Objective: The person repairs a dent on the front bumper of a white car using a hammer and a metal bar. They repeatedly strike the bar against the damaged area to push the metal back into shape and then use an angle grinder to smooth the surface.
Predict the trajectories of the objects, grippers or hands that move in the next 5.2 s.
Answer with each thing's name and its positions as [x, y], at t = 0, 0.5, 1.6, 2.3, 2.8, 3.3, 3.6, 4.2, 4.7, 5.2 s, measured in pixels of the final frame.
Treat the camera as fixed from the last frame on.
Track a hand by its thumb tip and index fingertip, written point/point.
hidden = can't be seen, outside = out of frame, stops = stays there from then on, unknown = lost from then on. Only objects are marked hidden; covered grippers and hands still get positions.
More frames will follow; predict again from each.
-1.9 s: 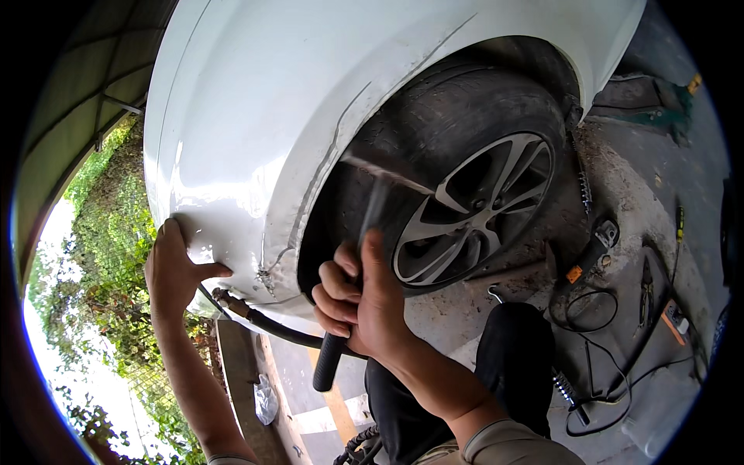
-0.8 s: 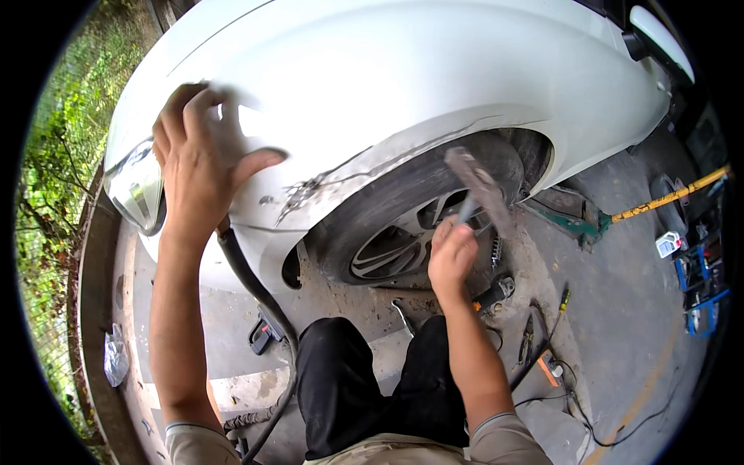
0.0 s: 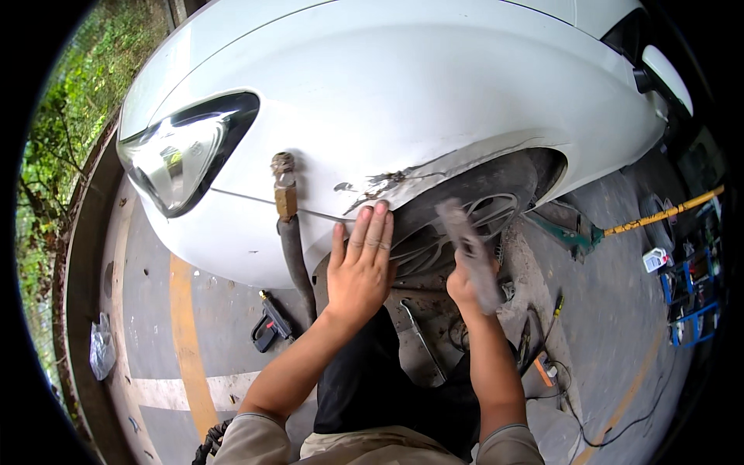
metal body hammer with black grip: [468, 258] [463, 197] [411, 251] [403, 335] [393, 335] [391, 329] [388, 342] [399, 359] [407, 367] [404, 359]
left hand: [391, 264]/[385, 215] [377, 266]/[359, 214] [367, 268]/[343, 230] [396, 241]/[402, 194] [484, 178]/[515, 146] [436, 229]/[438, 194] [489, 179]/[477, 142] [520, 152]/[518, 129] [521, 146]/[519, 130] [505, 144]/[502, 125]
right hand: [456, 245]/[459, 244] [459, 207]/[469, 212] [407, 259]/[426, 261] [405, 320]/[405, 326] [394, 324]/[394, 331] [381, 332]/[381, 336] [384, 349]/[390, 348] [399, 364]/[401, 361] [409, 388]/[411, 373] [423, 379]/[419, 374]

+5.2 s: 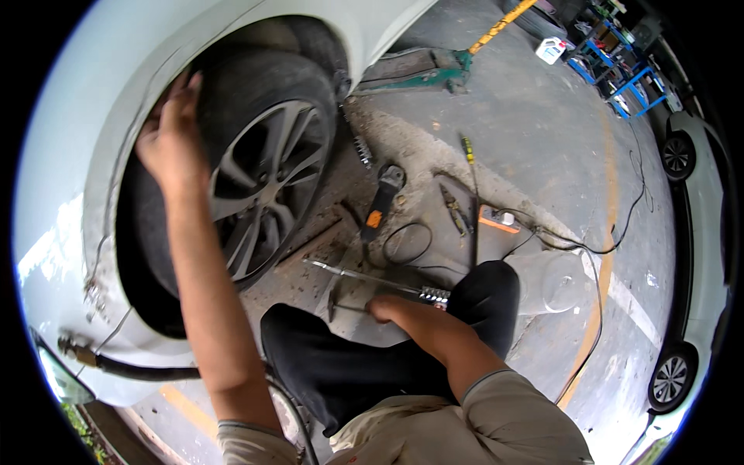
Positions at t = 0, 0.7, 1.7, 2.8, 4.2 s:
long bent metal pry bar: [474, 230] [474, 230] [488, 144] [291, 205] [270, 191]
left hand: [172, 100]/[165, 82] [124, 142]/[119, 122] [179, 109]/[170, 96] [180, 131]/[185, 122] [191, 110]/[184, 114]
right hand: [379, 318]/[373, 315] [419, 300]/[422, 286] [490, 182]/[489, 181] [359, 237]/[366, 254] [340, 229]/[354, 245]

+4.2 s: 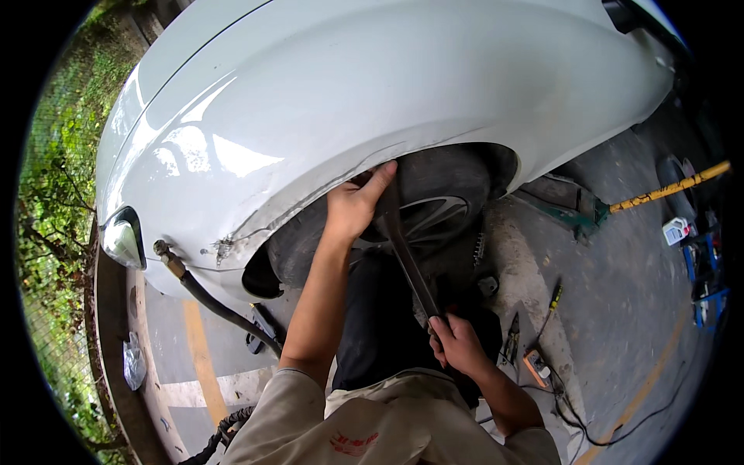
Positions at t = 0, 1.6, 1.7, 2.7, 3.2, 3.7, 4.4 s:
metal body hammer with black grip: [386, 361] [386, 361] [386, 361] [386, 361] [386, 361] [394, 345] [437, 273]
long bent metal pry bar: [409, 265] [413, 270] [415, 271] [425, 245] [442, 259] [438, 246] [425, 227]
left hand: [393, 167]/[385, 161] [415, 163]/[406, 149] [415, 164]/[406, 152] [468, 308]/[450, 289] [476, 322]/[462, 319] [469, 316]/[455, 310] [470, 314]/[458, 316]
right hand: [432, 318]/[432, 333] [426, 344]/[445, 344] [422, 348]/[442, 347] [444, 334]/[455, 316] [410, 369]/[416, 361] [397, 353]/[404, 351] [451, 274]/[458, 258]

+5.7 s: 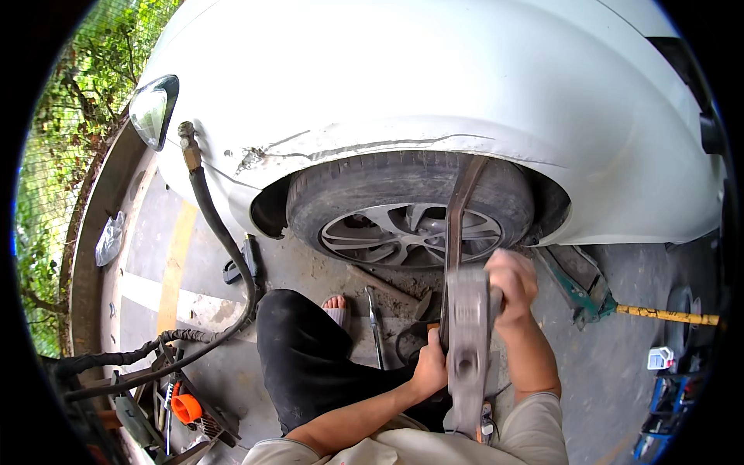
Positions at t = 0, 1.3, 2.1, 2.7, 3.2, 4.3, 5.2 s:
metal body hammer with black grip: [482, 323] [452, 277] [438, 345] [443, 277] [450, 255] [401, 245] [492, 285]
long bent metal pry bar: [453, 246] [456, 251] [448, 250] [447, 259] [445, 264] [429, 266] [441, 261]
left hand: [458, 342]/[447, 334] [462, 344]/[448, 339] [455, 343]/[443, 336] [457, 341]/[444, 338] [455, 342]/[443, 342] [436, 344]/[426, 345] [446, 341]/[435, 337]
right hand: [476, 277]/[490, 270] [457, 280]/[477, 266] [448, 312]/[467, 285] [461, 266]/[474, 271] [465, 253]/[478, 254] [414, 251]/[436, 252] [479, 251]/[480, 260]

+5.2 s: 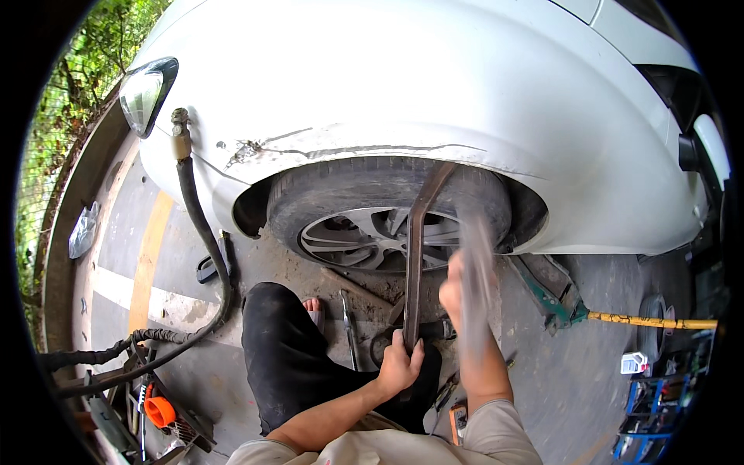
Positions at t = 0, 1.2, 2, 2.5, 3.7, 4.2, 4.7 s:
metal body hammer with black grip: [468, 285] [426, 223] [423, 233] [463, 291] [491, 232] [468, 234] [458, 224]
long bent metal pry bar: [414, 265] [408, 270] [402, 266] [392, 261] [413, 262] [405, 261] [371, 283]
left hand: [420, 342]/[409, 339] [414, 340]/[400, 340] [408, 340]/[397, 339] [405, 342]/[394, 342] [416, 338]/[405, 335] [412, 336]/[400, 336] [357, 355]/[347, 356]
right hand: [454, 254]/[455, 263] [417, 245]/[430, 251] [428, 246]/[437, 252] [453, 254]/[446, 262] [481, 246]/[457, 256] [460, 244]/[442, 248] [447, 243]/[425, 258]

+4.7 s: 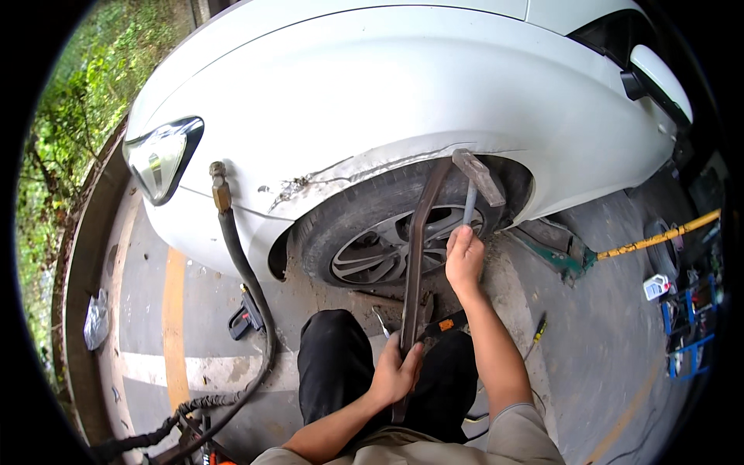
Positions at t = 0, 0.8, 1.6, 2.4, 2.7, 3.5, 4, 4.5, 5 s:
metal body hammer with black grip: [470, 207] [429, 249] [396, 242] [409, 263] [402, 275] [398, 256] [397, 257] [409, 256] [407, 254]
long bent metal pry bar: [413, 279] [349, 290] [347, 280] [373, 284] [378, 290] [373, 269] [373, 264] [383, 264] [381, 263]
left hand: [421, 345]/[411, 349] [353, 361]/[344, 365] [364, 349]/[358, 354] [382, 369]/[376, 373] [390, 372]/[385, 378] [403, 351]/[396, 355] [397, 342]/[390, 347] [411, 343]/[403, 347] [413, 340]/[404, 342]
right hand: [467, 224]/[451, 244] [422, 258]/[411, 262] [391, 245]/[391, 244] [385, 273]/[387, 282] [373, 294]/[384, 301] [372, 276]/[387, 287] [371, 273]/[385, 284] [380, 273]/[397, 284] [378, 271]/[396, 282]

